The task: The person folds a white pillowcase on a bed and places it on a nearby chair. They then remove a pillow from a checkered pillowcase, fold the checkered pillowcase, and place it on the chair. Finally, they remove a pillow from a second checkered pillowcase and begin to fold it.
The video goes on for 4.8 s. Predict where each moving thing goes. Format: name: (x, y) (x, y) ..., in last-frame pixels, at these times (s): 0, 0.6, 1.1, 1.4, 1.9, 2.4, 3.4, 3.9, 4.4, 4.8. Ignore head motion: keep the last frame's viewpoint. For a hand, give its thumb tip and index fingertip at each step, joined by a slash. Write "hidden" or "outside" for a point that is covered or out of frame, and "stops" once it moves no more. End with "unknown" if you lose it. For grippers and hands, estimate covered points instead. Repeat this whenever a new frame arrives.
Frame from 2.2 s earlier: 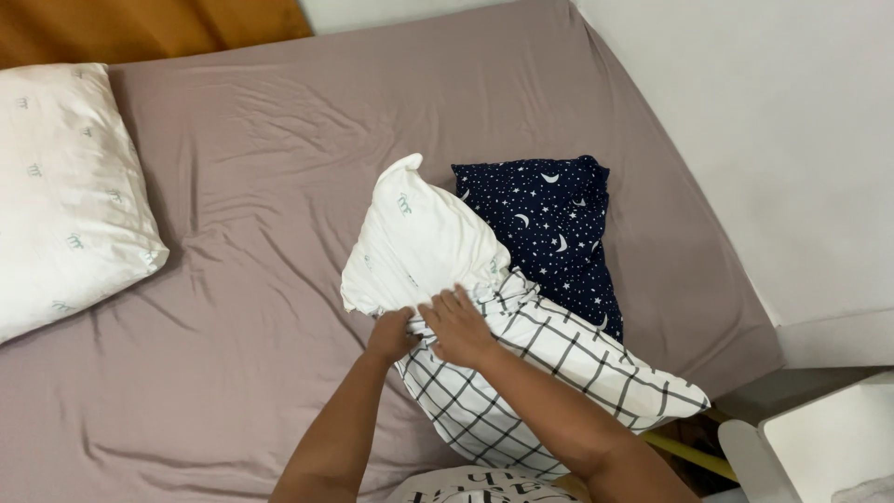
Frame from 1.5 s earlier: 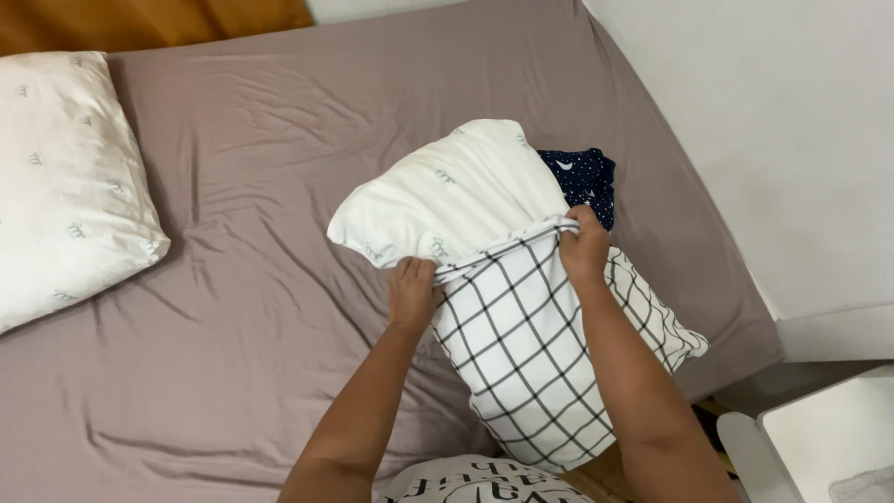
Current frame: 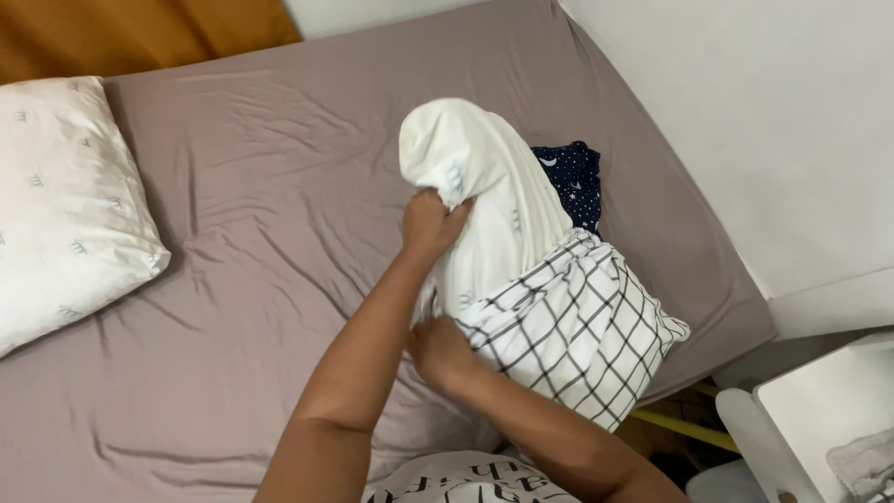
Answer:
white pillow with green motifs: (503, 245) (481, 230) (465, 237) (449, 245) (435, 237) (426, 241) (437, 308) (424, 332) stops
white checkered pillowcase: (573, 328) (665, 271) (635, 270) (566, 262) (549, 251) (535, 242) (559, 266) (526, 252) (490, 266) (488, 297)
left hand: (472, 207)/(457, 198) (351, 192)/(351, 191) (442, 253)/(448, 277) (455, 240)/(477, 248) (440, 233)/(441, 249) (421, 237)/(423, 242) (378, 289)/(378, 296) (421, 289)/(419, 320) (463, 242)/(474, 221) (472, 251)/(477, 258)
right hand: (418, 350)/(409, 336) (604, 296)/(620, 290) (553, 273)/(552, 268) (474, 302)/(470, 299) (562, 323)/(581, 291) (624, 271)/(623, 260) (570, 282)/(581, 273) (503, 237)/(506, 231) (523, 348)/(515, 336) (517, 285)/(525, 284)

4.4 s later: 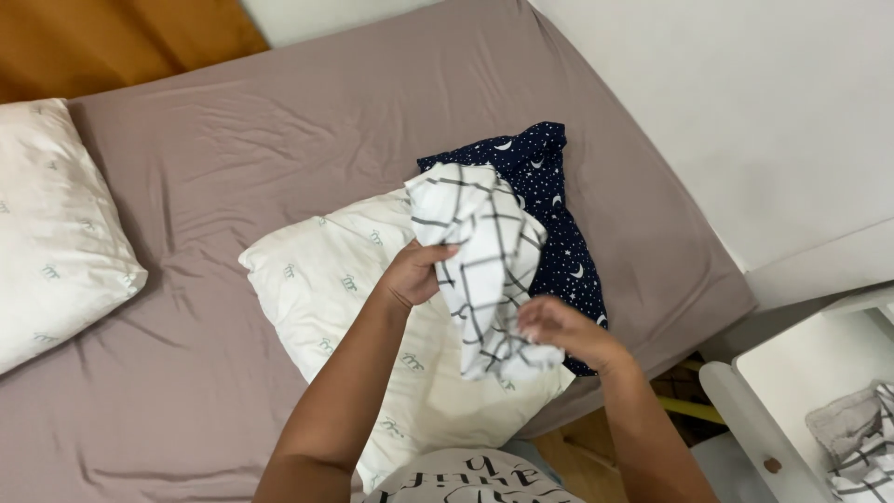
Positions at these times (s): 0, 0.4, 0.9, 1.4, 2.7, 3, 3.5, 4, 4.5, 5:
white checkered pillowcase: (482, 265) (482, 297) (465, 198) (440, 272) (465, 255) (461, 252) (453, 251) (417, 250) (407, 261) (405, 265)
left hand: (454, 243)/(463, 221) (463, 252)/(469, 258) (314, 168)/(328, 186) (404, 310)/(400, 316) (334, 292)/(330, 299) (311, 286)/(312, 286) (360, 277)/(335, 255) (459, 305)/(454, 266) (447, 354)/(465, 322) (469, 293)/(461, 256)
right hand: (520, 346)/(512, 334) (510, 282)/(519, 281) (604, 161)/(628, 142) (512, 287)/(533, 280) (596, 324)/(592, 329) (578, 319)/(573, 331) (556, 280)/(565, 280) (486, 322)/(486, 321) (485, 281)/(498, 260) (502, 244)/(501, 237)

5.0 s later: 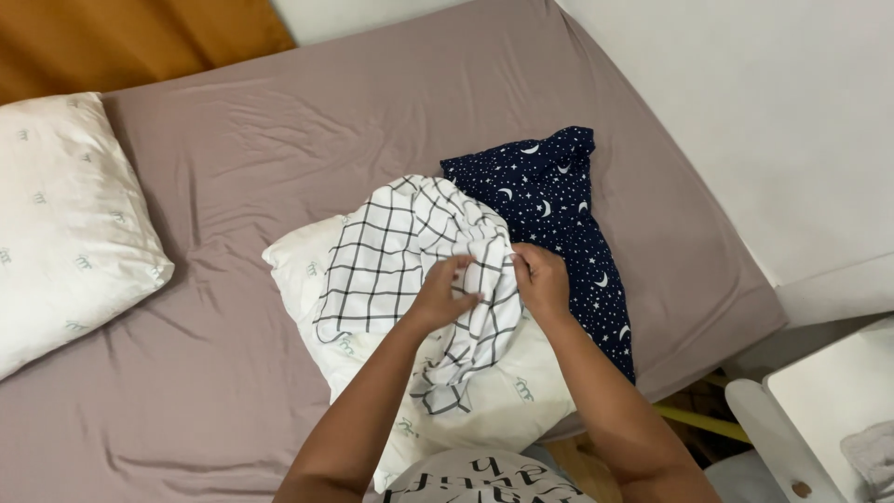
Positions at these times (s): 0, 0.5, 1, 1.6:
left hand: (482, 302)/(475, 265) (501, 266)/(507, 231) (469, 238)/(466, 228) (499, 268)/(509, 238)
right hand: (517, 254)/(516, 247) (517, 273)/(520, 268) (542, 272)/(546, 265) (565, 249)/(564, 247)

